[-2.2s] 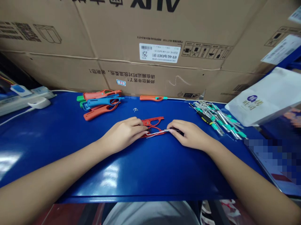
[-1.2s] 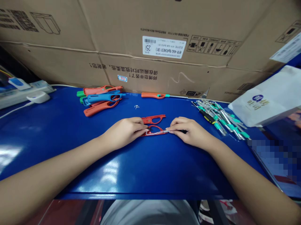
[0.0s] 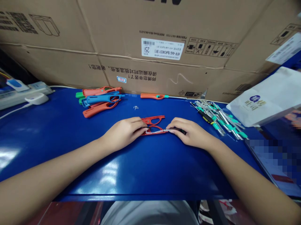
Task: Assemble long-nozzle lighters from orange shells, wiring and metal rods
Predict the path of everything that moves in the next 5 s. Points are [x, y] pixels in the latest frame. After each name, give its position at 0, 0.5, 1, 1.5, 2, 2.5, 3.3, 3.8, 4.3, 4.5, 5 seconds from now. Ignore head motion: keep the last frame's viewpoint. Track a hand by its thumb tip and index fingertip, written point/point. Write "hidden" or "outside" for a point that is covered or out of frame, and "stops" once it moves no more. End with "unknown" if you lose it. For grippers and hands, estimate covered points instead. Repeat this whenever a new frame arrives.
orange-red lighter shell half with wiring: [148, 132] [150, 135] [153, 139] [152, 140] [151, 140] [151, 141] [153, 141] stops
metal nozzle rod with white wire and tube: [167, 131] [168, 133] [169, 139] hidden hidden hidden hidden hidden hidden hidden hidden
left hand: [147, 129]/[148, 130] [149, 134]/[150, 134] [150, 137]/[153, 137] [150, 137]/[154, 138] [155, 143]/[158, 136] [152, 145]/[158, 135] [153, 146]/[158, 137] [151, 144]/[160, 140] [150, 144]/[157, 145] stops
right hand: [171, 131]/[166, 131] [170, 134]/[168, 134] [168, 138]/[173, 141] [164, 136]/[161, 133] [161, 139]/[156, 140] [161, 141]/[158, 142] [167, 138]/[161, 138] [170, 147]/[164, 146] [168, 145]/[168, 146] [173, 147]/[172, 148] [165, 140]/[165, 144]

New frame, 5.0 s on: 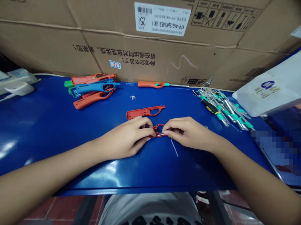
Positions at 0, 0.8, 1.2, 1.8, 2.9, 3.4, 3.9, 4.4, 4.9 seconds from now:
orange-red lighter shell half with wiring: [153, 134] [155, 133] [155, 133] [156, 133] [157, 132] [154, 132] [154, 132] [157, 132] [158, 130]
left hand: [149, 138]/[157, 139] [149, 137]/[159, 137] [149, 138]/[159, 138] [151, 137]/[160, 137] [151, 137]/[162, 135] [149, 137]/[163, 137] [150, 136]/[164, 137] [151, 137]/[160, 135] [151, 136]/[158, 132]

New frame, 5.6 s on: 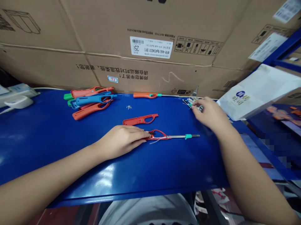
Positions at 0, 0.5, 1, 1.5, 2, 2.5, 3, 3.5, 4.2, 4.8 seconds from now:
orange-red lighter shell half with wiring: [151, 136] [151, 135] [150, 135] [143, 136] [143, 136] [144, 135] [144, 136] stops
teal plastic trigger: hidden hidden [187, 107] [152, 132] [151, 134] [157, 133] [154, 135] [153, 135] [153, 137] [152, 143]
right hand: [192, 108]/[191, 109] [205, 116]/[202, 111] [185, 107]/[186, 102] [152, 138]/[158, 134] [156, 136]/[156, 136] [164, 133]/[164, 135] [160, 137]/[160, 140] [160, 138]/[161, 141] [160, 140]/[159, 142] [157, 145]/[158, 147]

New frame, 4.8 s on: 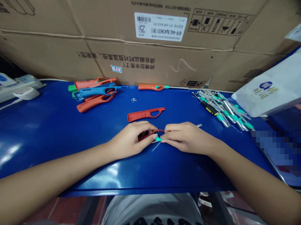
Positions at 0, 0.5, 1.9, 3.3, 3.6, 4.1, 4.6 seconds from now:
orange-red lighter shell half with wiring: [149, 133] [149, 136] [153, 131] stops
teal plastic trigger: [158, 139] [157, 138] [159, 131] [161, 131] [160, 131] [159, 130] [162, 128]
right hand: [164, 142]/[164, 143] [163, 140]/[165, 133] [166, 132]/[162, 127] [168, 134]/[163, 129] [168, 138]/[161, 130] [167, 138]/[164, 139] [169, 133]/[167, 134]

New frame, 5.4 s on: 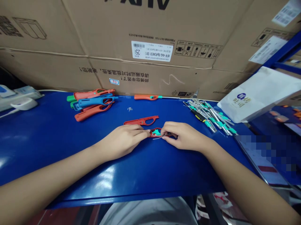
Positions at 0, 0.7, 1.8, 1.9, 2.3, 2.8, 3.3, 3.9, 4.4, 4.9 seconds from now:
orange-red lighter shell half with wiring: [151, 134] [150, 135] [153, 135] [152, 134] [152, 136] [150, 137] [147, 139] stops
clear lighter fuel tank: hidden hidden hidden hidden [201, 107] [153, 137] [144, 129] [145, 132] [145, 135] [143, 135]
left hand: [143, 139]/[150, 136] [143, 138]/[149, 135] [145, 138]/[150, 138] [145, 139]/[151, 138] [145, 140]/[152, 138] [153, 146]/[157, 128] [147, 134]/[149, 129] [145, 134]/[152, 133] [145, 132]/[152, 136] [149, 135]/[151, 137]
right hand: [165, 137]/[163, 138] [162, 142]/[155, 136] [204, 115]/[203, 115] [204, 115]/[204, 116] [195, 108]/[196, 107] [151, 141]/[153, 138] [163, 142]/[160, 141] [159, 139]/[160, 139] [154, 137]/[155, 140] [155, 138]/[155, 140]

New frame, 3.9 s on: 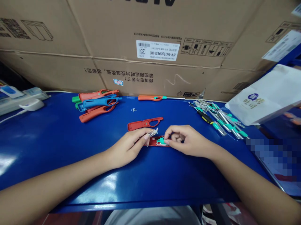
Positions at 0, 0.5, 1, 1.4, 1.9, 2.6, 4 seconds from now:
left hand: [150, 136]/[157, 135] [150, 135]/[157, 139] [154, 138]/[156, 140] stops
right hand: [165, 142]/[166, 142] [160, 140]/[160, 143] [160, 141]/[160, 143] [161, 142]/[161, 143] [161, 141]/[161, 143] [160, 141]/[161, 144] [160, 136]/[161, 137]

